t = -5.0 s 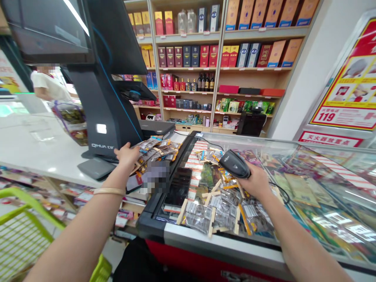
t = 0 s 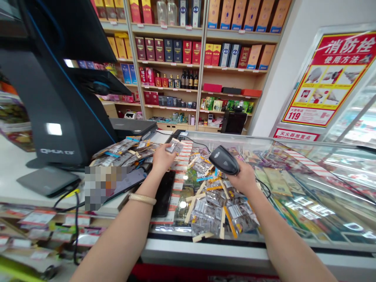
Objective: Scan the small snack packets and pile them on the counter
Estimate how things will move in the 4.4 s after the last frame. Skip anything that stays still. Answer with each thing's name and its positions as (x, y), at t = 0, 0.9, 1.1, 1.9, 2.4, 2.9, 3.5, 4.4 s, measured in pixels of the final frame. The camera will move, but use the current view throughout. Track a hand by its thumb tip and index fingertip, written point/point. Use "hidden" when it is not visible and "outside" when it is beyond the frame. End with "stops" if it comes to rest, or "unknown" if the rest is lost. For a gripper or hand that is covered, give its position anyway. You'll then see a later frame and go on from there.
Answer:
small brown snack packet: (175, 146) (168, 159) (168, 159) hidden hidden hidden hidden hidden
cream-edged snack packet: (201, 166) (201, 166) (200, 165) (202, 148) (168, 153) hidden hidden hidden
blue-edged snack packet: hidden hidden hidden (201, 170) (201, 170) (201, 170) (202, 169) (199, 152)
left hand: (176, 153)/(172, 147) (198, 170)/(193, 160) (195, 166)/(192, 165) (196, 157)/(194, 152) (172, 150)/(167, 152) (179, 153)/(175, 151) (202, 175)/(195, 169) (192, 157)/(193, 157)
right hand: (224, 170)/(225, 166) (224, 171)/(226, 167) (223, 171)/(226, 166) (228, 167)/(228, 158) (228, 169)/(228, 162) (227, 169)/(227, 162) (225, 169)/(226, 165) (222, 174)/(220, 164)

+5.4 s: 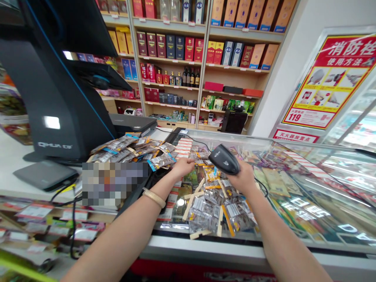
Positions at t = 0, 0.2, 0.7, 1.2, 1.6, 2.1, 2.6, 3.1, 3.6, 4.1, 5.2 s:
black barcode scanner: (224, 160) (223, 159) (217, 163) (221, 161) (223, 160) (230, 154) (227, 156) (224, 158) (217, 165) (218, 164) (229, 155)
orange-edged snack packet: hidden (194, 156) (198, 145) (160, 141) (146, 144) hidden hidden hidden hidden hidden hidden
orange-edged snack packet: hidden hidden hidden hidden hidden (207, 156) (203, 154) (193, 145) (196, 148) (197, 149) (163, 154)
right hand: (224, 170)/(225, 164) (224, 170)/(224, 164) (221, 173)/(218, 163) (221, 172)/(220, 163) (224, 170)/(224, 163) (231, 165)/(231, 159) (228, 166)/(229, 159) (226, 168)/(226, 163) (219, 175)/(216, 165) (220, 174)/(216, 165) (229, 166)/(229, 158)

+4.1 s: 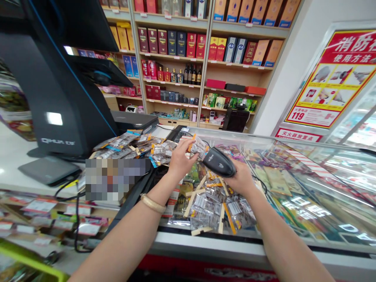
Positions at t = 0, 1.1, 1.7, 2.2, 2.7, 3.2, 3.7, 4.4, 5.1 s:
black barcode scanner: (219, 162) (230, 153) (229, 154) (229, 155) (230, 156) (231, 155) (230, 154) (228, 155) (228, 156)
orange-edged snack packet: (199, 146) (164, 151) (164, 151) (164, 151) (164, 151) (164, 151) (164, 151) (164, 151) hidden
blue-edged snack packet: hidden (214, 169) (210, 141) (207, 141) (155, 140) stops
orange-edged snack packet: hidden hidden hidden hidden hidden (212, 169) (212, 168) (204, 146) (175, 136)
left hand: (195, 153)/(195, 142) (209, 160)/(210, 157) (203, 155)/(203, 153) (203, 154)/(204, 150) (170, 141)/(163, 130) (179, 143)/(175, 134) (204, 170)/(212, 165) (200, 152)/(198, 154) (171, 138)/(172, 139)
right hand: (221, 172)/(218, 162) (231, 164)/(231, 156) (229, 166)/(229, 159) (229, 166)/(229, 157) (229, 166)/(229, 158) (229, 164)/(230, 157) (231, 164)/(231, 159) (229, 166)/(229, 161) (228, 166)/(228, 158)

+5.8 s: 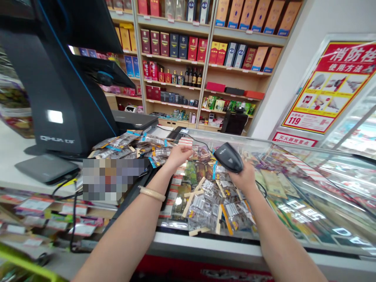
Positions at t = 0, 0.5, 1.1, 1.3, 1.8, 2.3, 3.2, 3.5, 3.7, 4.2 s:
cream-edged snack packet: (208, 190) (205, 179) (200, 145) (203, 148) (176, 137) hidden hidden hidden hidden hidden
cream-edged snack packet: hidden hidden (204, 207) (204, 207) (204, 207) (204, 207) (206, 192) (204, 151) (200, 147) (196, 146)
left hand: (194, 153)/(192, 152) (201, 166)/(197, 169) (199, 152)/(194, 149) (201, 154)/(196, 150) (183, 140)/(178, 142) (167, 141)/(167, 141) (212, 192)/(205, 185) (203, 154)/(198, 154) (203, 153)/(200, 145) (201, 150)/(196, 146)

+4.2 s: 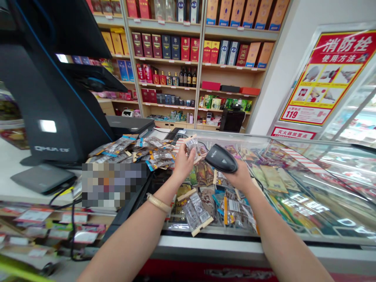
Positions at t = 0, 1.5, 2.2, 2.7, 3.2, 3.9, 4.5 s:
black barcode scanner: (221, 159) (223, 157) (222, 156) (222, 155) (228, 152) (229, 151) (228, 158)
cream-edged snack packet: (196, 212) (195, 214) (201, 150) (198, 148) (196, 154) hidden hidden
cream-edged snack packet: hidden hidden hidden (220, 178) (220, 178) (211, 165) (199, 150)
left hand: (197, 150)/(192, 146) (193, 211)/(197, 200) (198, 157)/(189, 159) (192, 153)/(186, 156) (192, 158)/(194, 153) (206, 162)/(202, 162) (194, 151)/(191, 150)
right hand: (220, 169)/(219, 163) (223, 168)/(223, 165) (221, 167)/(222, 161) (222, 166)/(222, 160) (226, 163)/(227, 158) (227, 162)/(229, 157) (233, 167)/(230, 162)

